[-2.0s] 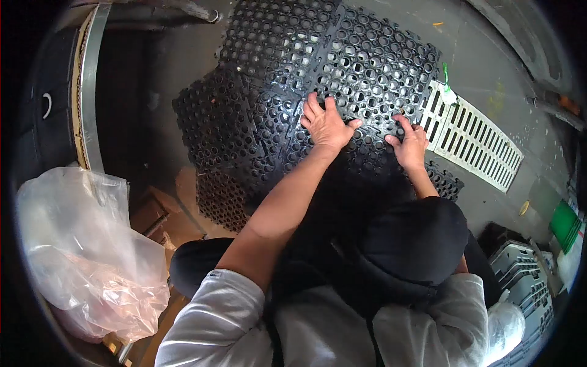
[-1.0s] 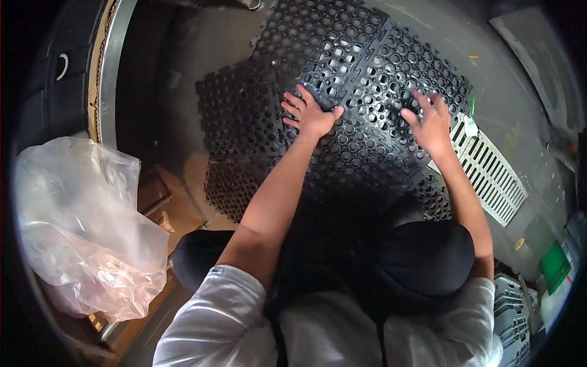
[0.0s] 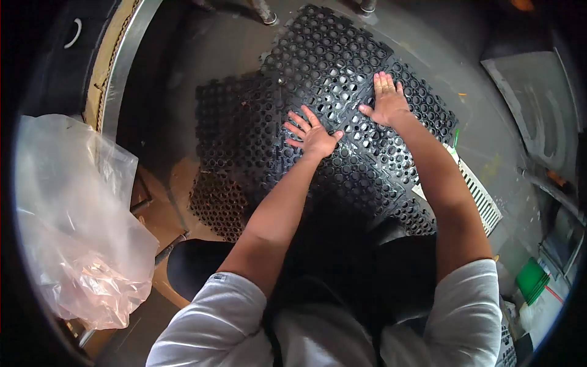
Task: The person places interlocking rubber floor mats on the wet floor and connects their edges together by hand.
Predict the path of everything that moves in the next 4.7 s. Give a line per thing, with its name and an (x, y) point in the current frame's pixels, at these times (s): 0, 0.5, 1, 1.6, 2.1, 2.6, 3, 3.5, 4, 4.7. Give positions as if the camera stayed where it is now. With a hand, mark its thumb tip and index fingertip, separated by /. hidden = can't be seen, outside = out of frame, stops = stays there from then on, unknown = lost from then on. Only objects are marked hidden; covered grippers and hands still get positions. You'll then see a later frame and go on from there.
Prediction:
black perforated rubber mat tile: (238, 124) (235, 122) (259, 112) (427, 132) (448, 179) (446, 181) (446, 180) (451, 181) (451, 178) (456, 180)
left hand: (342, 135)/(301, 109) (213, 128)/(187, 141) (217, 137)/(216, 139) (407, 128)/(403, 126) (422, 185)/(426, 166) (419, 191)/(426, 172) (420, 192)/(427, 172) (416, 208)/(427, 174) (417, 200)/(430, 168) (307, 182)/(271, 141)
right hand: (364, 106)/(379, 76) (367, 89)/(386, 66) (294, 141)/(315, 124) (465, 160)/(467, 157) (461, 210)/(463, 209) (464, 209)/(468, 210) (462, 209)/(468, 210) (442, 204)/(457, 200) (461, 212)/(473, 216) (519, 260)/(516, 258)

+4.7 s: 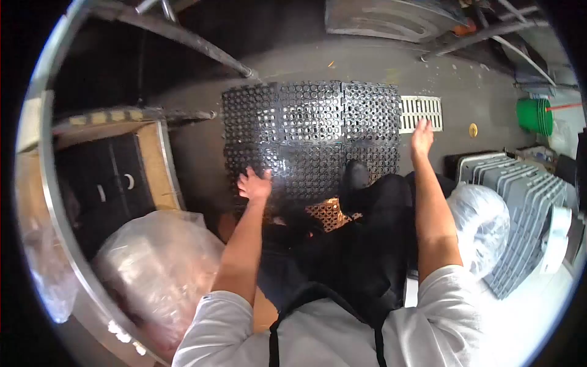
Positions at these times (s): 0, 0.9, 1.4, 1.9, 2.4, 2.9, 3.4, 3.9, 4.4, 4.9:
left hand: (269, 172)/(248, 168) (239, 242)/(221, 238) (303, 32)/(286, 51) (323, 23)/(299, 41) (274, 276)/(271, 283) (206, 179)/(212, 184) (253, 267)/(255, 268) (223, 233)/(234, 236) (360, 226)/(355, 231) (444, 275)/(431, 288)
right hand: (422, 119)/(430, 118) (522, 222)/(522, 213) (511, 201)/(500, 205) (527, 180)/(519, 183) (519, 180)/(514, 176) (501, 183)/(499, 173) (501, 144)/(497, 147) (481, 111)/(477, 111) (477, 40)/(473, 42) unknown

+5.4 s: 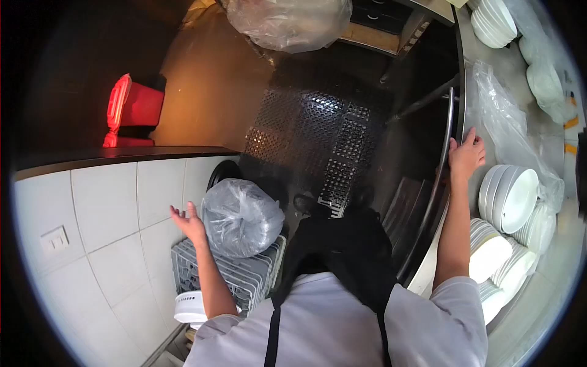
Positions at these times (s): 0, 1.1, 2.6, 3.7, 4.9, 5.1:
left hand: (189, 202)/(171, 206) (213, 212)/(201, 212) (299, 182)/(304, 187) stops
right hand: (454, 140)/(474, 128) (459, 145)/(473, 126) (358, 151)/(362, 156) (363, 153)/(371, 156) stops

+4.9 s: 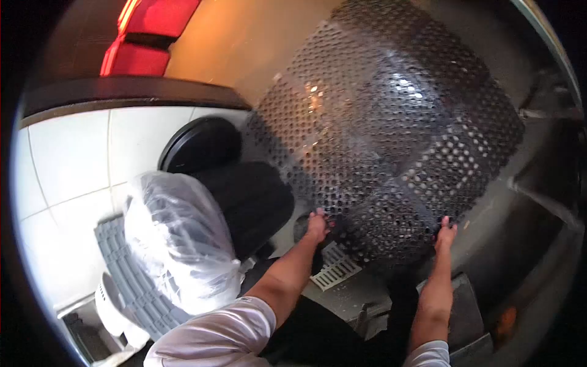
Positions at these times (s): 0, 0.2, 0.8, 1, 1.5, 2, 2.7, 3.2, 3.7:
large interlocked black rubber floor mat: (378, 128) (386, 122) (391, 117) stops
left hand: (319, 207)/(323, 212) (321, 206)/(323, 212) (339, 227)/(317, 215) (321, 237)/(300, 218) (165, 275)/(170, 236) (156, 305)/(158, 268) (107, 275)/(120, 240) (153, 217)/(167, 170) unknown
right hand: (447, 214)/(452, 221) (441, 219)/(457, 223) (431, 264)/(455, 265) (452, 274)/(477, 273) (463, 322)/(494, 318) (462, 336)/(494, 329) unknown

